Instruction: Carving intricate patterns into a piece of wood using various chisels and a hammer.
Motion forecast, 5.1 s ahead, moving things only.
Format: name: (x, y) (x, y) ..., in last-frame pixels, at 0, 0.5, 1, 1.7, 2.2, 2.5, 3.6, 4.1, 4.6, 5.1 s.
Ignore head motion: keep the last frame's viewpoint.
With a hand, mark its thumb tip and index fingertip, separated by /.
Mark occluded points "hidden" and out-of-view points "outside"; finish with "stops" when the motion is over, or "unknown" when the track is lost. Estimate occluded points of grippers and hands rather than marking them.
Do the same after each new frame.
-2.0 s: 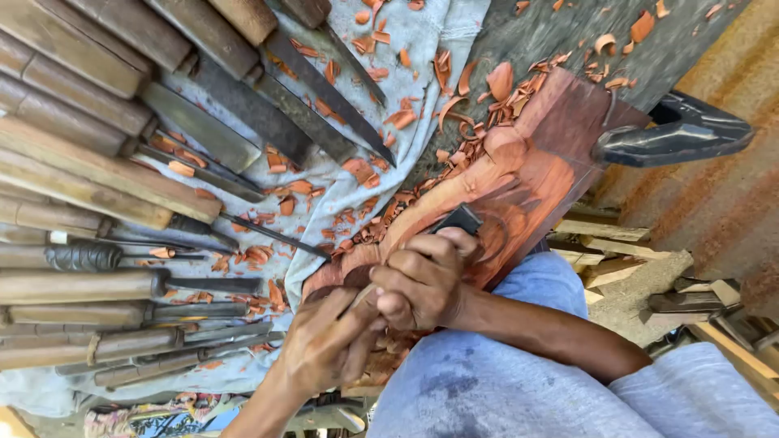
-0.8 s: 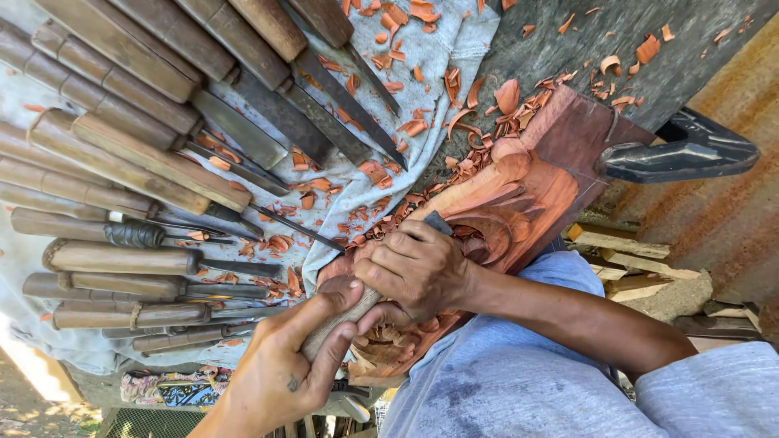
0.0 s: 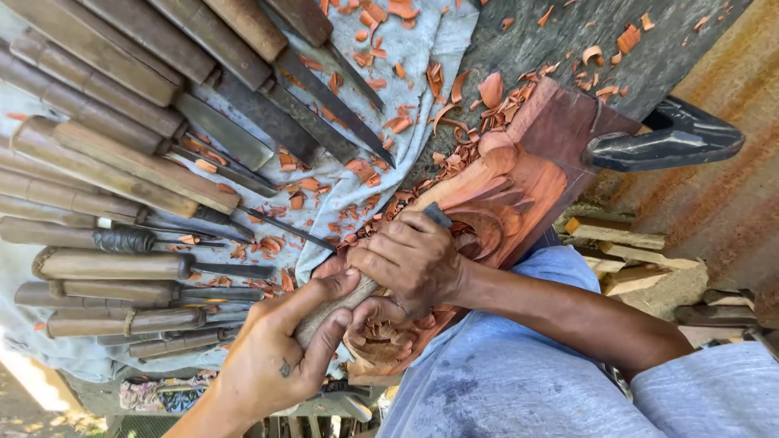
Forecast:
wide chisel with light wooden handle: (366, 281) (386, 261) (364, 275) (371, 260) (383, 255) (366, 258) (396, 238) (370, 246) (383, 229) (348, 255)
left hand: (344, 314)/(351, 280) (361, 294)/(373, 256) (336, 314)/(348, 276) (349, 302)/(355, 264) (358, 287)/(369, 246) (337, 304)/(351, 262) (358, 280)/(363, 257) (344, 282)/(353, 251) (361, 264)/(370, 234) (323, 286)/(336, 250)
right hand: (351, 314)/(355, 252) (372, 297)/(385, 232) (371, 272)/(350, 244) (351, 290)/(365, 229) (351, 298)/(381, 225) (344, 280)/(353, 226) (371, 258)/(390, 204) (349, 272)/(365, 210) (358, 262)/(375, 203) (342, 284)/(336, 224)

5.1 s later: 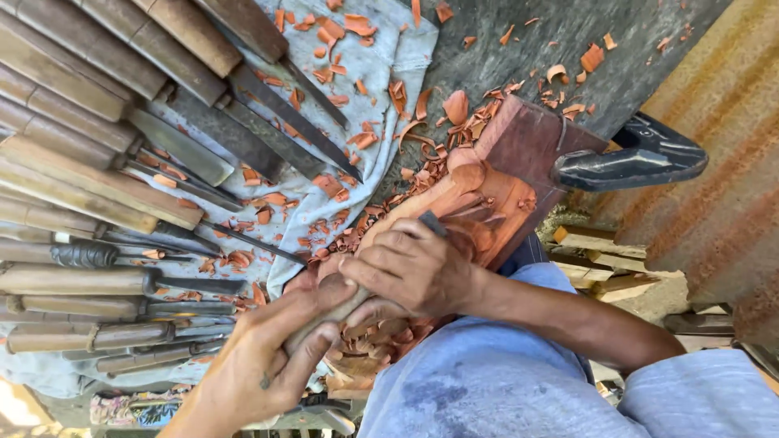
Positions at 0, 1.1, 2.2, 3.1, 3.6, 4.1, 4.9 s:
wide chisel with light wooden handle: (358, 291) (368, 273) (373, 261) (336, 283) (345, 280) (377, 276) (371, 265)
left hand: (334, 325)/(346, 287) (342, 307)/(356, 272) (347, 295)/(362, 260) (312, 322)/(320, 283) (321, 315)/(332, 281) (347, 315)/(365, 276) (346, 308)/(364, 267)
right hand: (352, 319)/(344, 260) (353, 304)/(359, 239) (359, 285)/(370, 233) (334, 311)/(324, 259) (337, 311)/(321, 256) (363, 298)/(368, 248) (354, 295)/(359, 244)

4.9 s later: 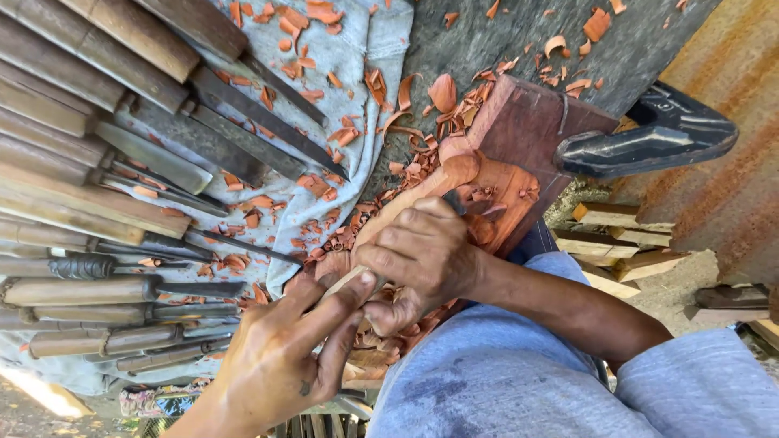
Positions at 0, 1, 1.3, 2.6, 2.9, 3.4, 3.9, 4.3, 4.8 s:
wide chisel with light wooden handle: (376, 275) (369, 273) (359, 279) (368, 267) (362, 275) (369, 273) (369, 269) (377, 260) (373, 262)
left hand: (349, 320)/(368, 277) (340, 318)/(359, 278) (330, 318)/(340, 276) (344, 308)/(353, 276) (334, 317)/(346, 281) (338, 321)/(348, 283) (346, 310)/(355, 280) (339, 300)/(356, 263) (335, 311)/(360, 276)
right hand: (358, 307)/(363, 252) (348, 308)/(356, 248) (350, 318)/(344, 251) (352, 306)/(360, 236) (339, 311)/(349, 244) (343, 313)/(358, 241) (340, 302)/(359, 236) (335, 293)/(365, 230) (342, 288)/(364, 227)

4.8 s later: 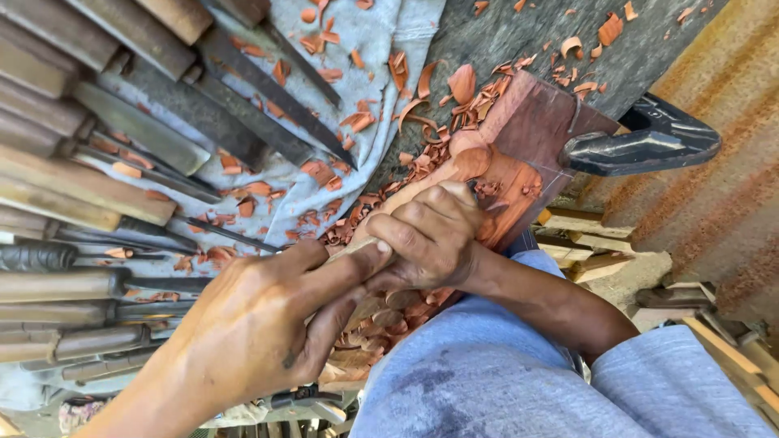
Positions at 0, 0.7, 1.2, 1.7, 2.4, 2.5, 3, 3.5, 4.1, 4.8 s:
wide chisel with light wooden handle: (385, 258) (348, 285) (362, 266) outside (401, 336) (443, 295) (445, 261) (476, 239) (490, 230) (492, 228)
left hand: (345, 309)/(371, 272) (319, 322)/(323, 303) (329, 304)/(343, 274) outside/(357, 437) (430, 386)/(382, 338) (464, 349)/(428, 299) (469, 308)/(457, 274) (517, 277)/(498, 247) (523, 267)/(497, 236) (527, 260)/(516, 237)
right hand: (352, 285)/(375, 221) (338, 304)/(334, 243) (328, 291)/(350, 230) outside/(363, 405) outside (481, 318)/(496, 234) (440, 304)/(445, 260) (476, 279)/(471, 235) (509, 273)/(485, 229) (488, 271)/(486, 227)

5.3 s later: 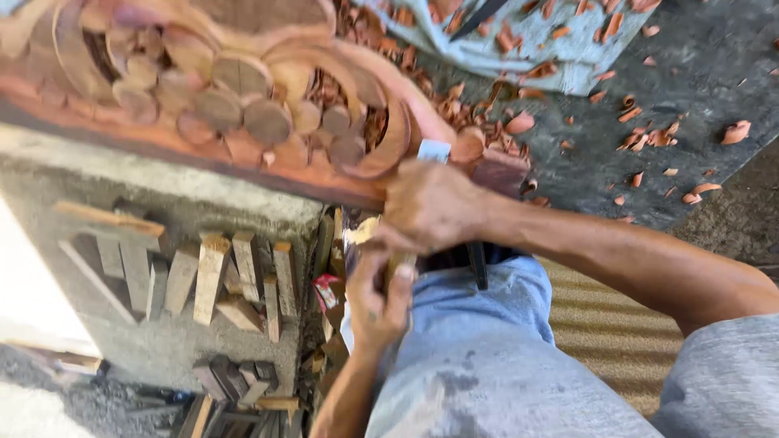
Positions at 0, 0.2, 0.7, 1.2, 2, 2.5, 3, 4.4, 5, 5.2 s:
wide chisel with light wooden handle: (410, 225) (410, 241) (408, 244) (412, 237) (414, 238) (416, 236) (421, 236) (422, 224) stops
left hand: (402, 266)/(403, 245) (401, 278)/(405, 254) (400, 283)/(403, 264) (403, 277)/(408, 255) (408, 278)/(412, 254) (412, 278)/(417, 256) (417, 268)/(422, 247) (414, 264)/(417, 233) (424, 263)/(427, 241) (424, 267)/(426, 245)
right hand: (375, 250)/(410, 239) (380, 259)/(411, 241) (377, 259)/(408, 239) (384, 253)/(417, 236) (385, 250)/(413, 232) (389, 249)/(419, 229) (389, 242)/(423, 225) (391, 227)/(420, 213) (400, 243)/(429, 223) (393, 248)/(426, 225)

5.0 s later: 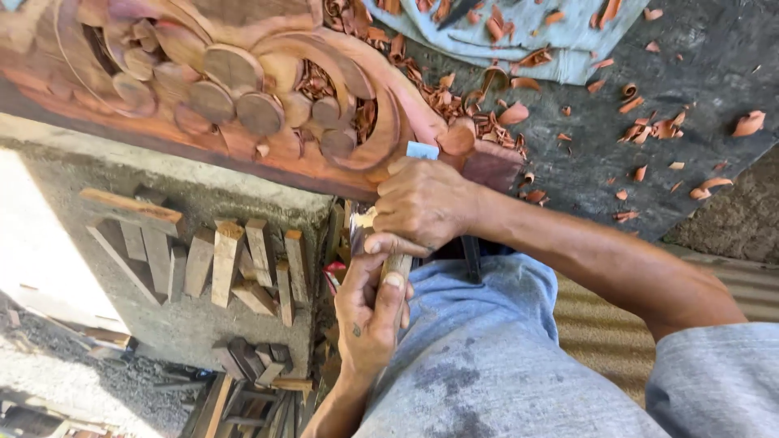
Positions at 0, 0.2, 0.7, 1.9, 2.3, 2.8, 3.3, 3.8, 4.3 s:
wide chisel with light wooden handle: (402, 234) (401, 230) (482, 272) (525, 303) (387, 311) (697, 361) outside outside (736, 215)
left hand: (395, 267)/(402, 244) (398, 270)/(401, 248) (307, 199)/(308, 169) (397, 244)/(410, 194) (312, 413)/(367, 323) (451, 243)/(475, 195) (445, 151)/(442, 95) (505, 147)/(479, 102) (500, 258)/(498, 232)
right hand: (374, 246)/(404, 225) (364, 252)/(399, 229) (476, 240)/(493, 265) (596, 313)/(539, 282) (399, 339)/(414, 284) (760, 405)/(645, 319) outside outside (708, 221)/(726, 192)

